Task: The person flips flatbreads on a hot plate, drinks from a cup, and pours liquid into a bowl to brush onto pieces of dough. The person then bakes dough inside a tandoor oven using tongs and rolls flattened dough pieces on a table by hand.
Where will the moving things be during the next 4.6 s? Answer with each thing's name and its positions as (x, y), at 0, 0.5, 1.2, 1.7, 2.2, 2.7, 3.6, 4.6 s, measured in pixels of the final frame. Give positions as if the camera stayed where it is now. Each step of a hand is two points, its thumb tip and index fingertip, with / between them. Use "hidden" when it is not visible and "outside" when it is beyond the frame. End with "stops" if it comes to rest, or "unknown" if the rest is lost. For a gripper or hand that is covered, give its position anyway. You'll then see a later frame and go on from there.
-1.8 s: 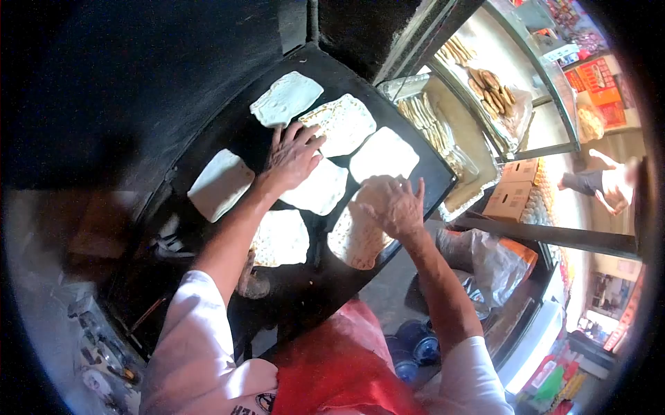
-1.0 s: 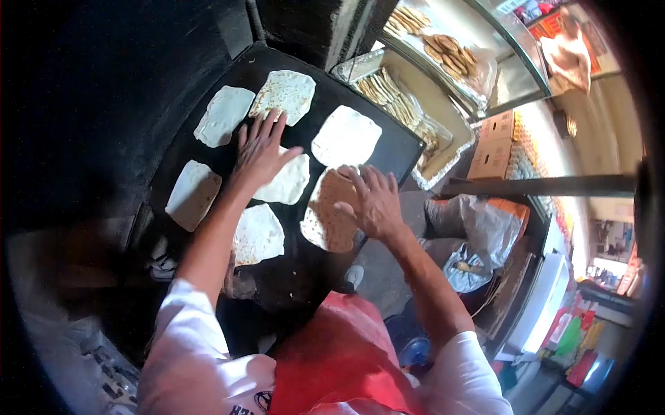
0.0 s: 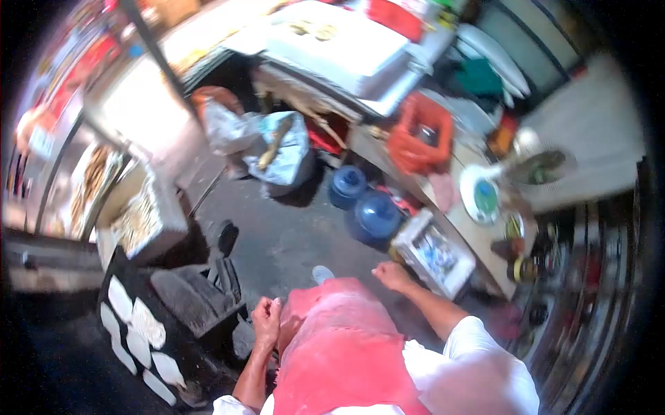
reddish translucent cup: (507, 249) (507, 249) (514, 247) (515, 267) (531, 404) hidden hidden hidden
left hand: (277, 299)/(273, 310) (306, 320)/(304, 322) (377, 386)/(371, 386) (378, 396)/(373, 395) (356, 393)/(353, 393) (355, 394)/(352, 393) (353, 399)/(352, 398) (350, 394)/(347, 393)
right hand: (374, 272)/(378, 274) (427, 372)/(431, 373) (510, 254)/(521, 246) (514, 280)/(521, 262) (529, 414)/(545, 396) unknown

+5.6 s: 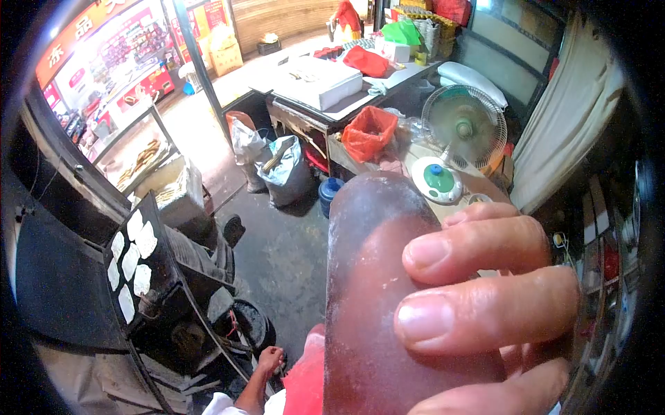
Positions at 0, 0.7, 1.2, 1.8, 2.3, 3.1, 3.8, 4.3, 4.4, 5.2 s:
reddish translucent cup: hidden hidden hidden hidden hidden (394, 209) (470, 221) (465, 214) (466, 214) hidden
left hand: (282, 350)/(282, 351) (282, 348)/(282, 350) (281, 348)/(282, 349) (281, 347)/(281, 348) (281, 348)/(281, 349) (284, 353)/(284, 356) (339, 336)/(337, 340) (359, 362)/(357, 365) (360, 374)/(358, 376) (299, 329)/(297, 329)

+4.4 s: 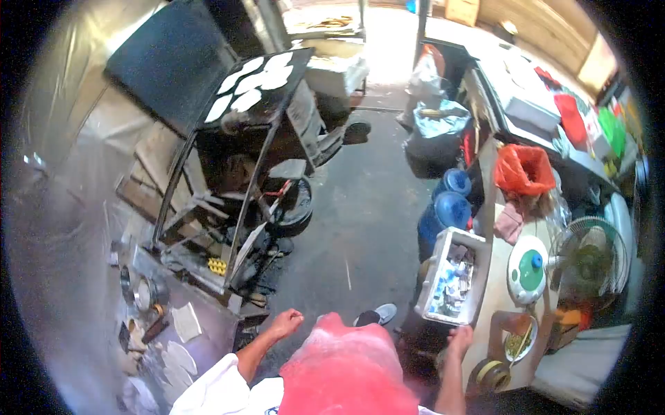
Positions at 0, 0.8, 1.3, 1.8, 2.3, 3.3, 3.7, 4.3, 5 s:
white flatbread: (246, 101) (246, 101) (246, 101) (246, 105) (250, 116) (248, 105) (246, 102) (246, 102) hidden
left hand: (302, 318)/(300, 318) (311, 241)/(311, 239) (280, 124)/(279, 125) (254, 100)/(251, 98) (244, 90)/(236, 88) (249, 102)/(245, 100) (281, 150)/(279, 150) (308, 336)/(308, 336) (250, 405)/(255, 401)
right hand: (460, 327)/(463, 324) (414, 275)/(420, 275) (413, 168)/(417, 169) (372, 149)/(379, 155) (348, 137)/(361, 143) (363, 138)/(371, 141) (394, 158)/(397, 159) (349, 199)/(350, 201) (207, 352)/(205, 353)

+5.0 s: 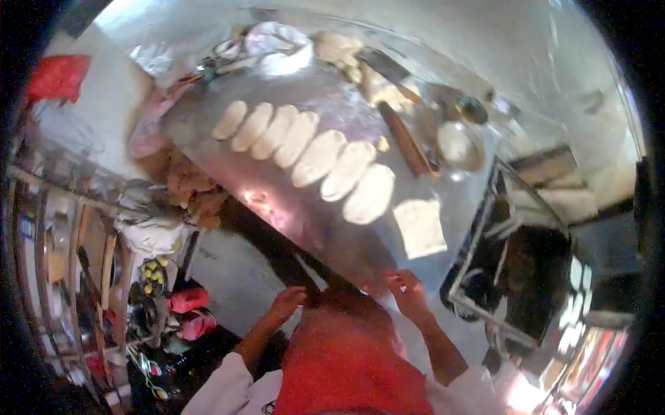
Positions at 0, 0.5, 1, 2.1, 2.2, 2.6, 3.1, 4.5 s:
metal bowl with brushes: (211, 66) (211, 66) (202, 71) (161, 313) (160, 341) (172, 401) outside (187, 414)
left hand: (299, 292)/(299, 289) (202, 161)/(208, 163) (200, 80)/(205, 81) (166, 314)/(169, 309) (169, 338)/(171, 332) (183, 406)/(186, 403) outside outside/(197, 411)
right hand: (393, 281)/(391, 275) (298, 230)/(300, 225) (218, 181)/(227, 163) (157, 310)/(148, 309) (160, 350)/(152, 348) (169, 414)/outside (171, 402)/(170, 401) (172, 392)/(169, 396)

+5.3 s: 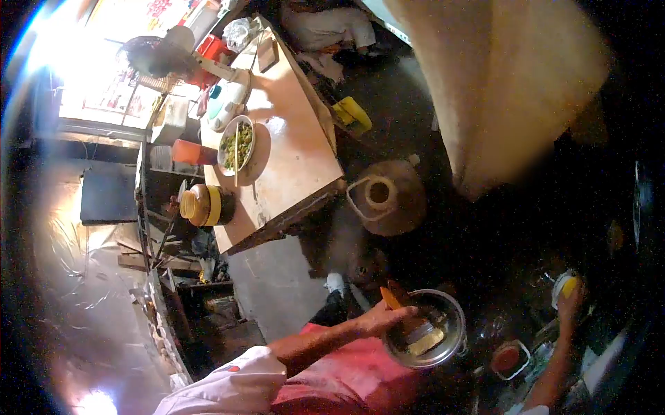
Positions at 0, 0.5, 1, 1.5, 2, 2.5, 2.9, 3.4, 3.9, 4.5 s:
metal bowl with brushes: (424, 328) (401, 312) (426, 298) (442, 287) (471, 268) (477, 254) (469, 257) (457, 255) (455, 255) (451, 252)
clear oil jug with white handle: (545, 282) (545, 282) (545, 282) (545, 282) (541, 266) (533, 261) (518, 261) (505, 266) (505, 268) (500, 268)
yellow jug cap: (570, 286) (510, 358) (512, 350) (514, 347) (508, 364) stops
left hand: (415, 312)/(417, 311) (389, 294)/(395, 295) (419, 278)/(420, 275) (437, 267)/(434, 267) (463, 252)/(459, 255) (467, 242)/(463, 249) (460, 247)/(452, 249) (447, 244)/(443, 251) (439, 247)/(437, 249) (436, 244)/(435, 246)
right hand: (560, 295)/(576, 280) (503, 357)/(520, 353) (500, 352)/(523, 346) (517, 345)/(539, 344) (575, 273)/(572, 272) (555, 273)/(551, 273) (529, 272)/(524, 274) (505, 275)/(501, 275) (500, 274)/(495, 275) (491, 271)/(485, 276)

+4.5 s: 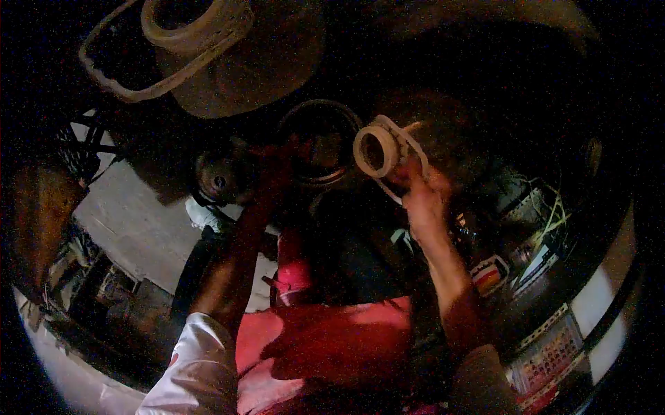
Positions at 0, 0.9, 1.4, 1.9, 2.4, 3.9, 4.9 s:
metal bowl with brushes: (319, 142) (312, 138) (313, 134) (315, 133) (357, 189) (375, 305) hidden
clear oil jug with white handle: (416, 140) (407, 133) (407, 131) (409, 130) (443, 165) (484, 146) (484, 146)
yellow jug cap: (489, 280) (489, 280) (489, 280) (489, 280) hidden (493, 276) (532, 166)
left hand: (288, 145)/(290, 144) (285, 140)/(287, 138) (286, 138)/(288, 135) (286, 135)/(286, 132) (328, 188)/(322, 176) (348, 312)/(349, 294) (316, 333)/(327, 311)
right hand: (411, 156)/(401, 165) (384, 142)/(375, 152) (384, 139)/(374, 147) (392, 141)/(381, 148) (477, 203)/(466, 200) (478, 282)/(502, 262) (508, 165)/(528, 155)

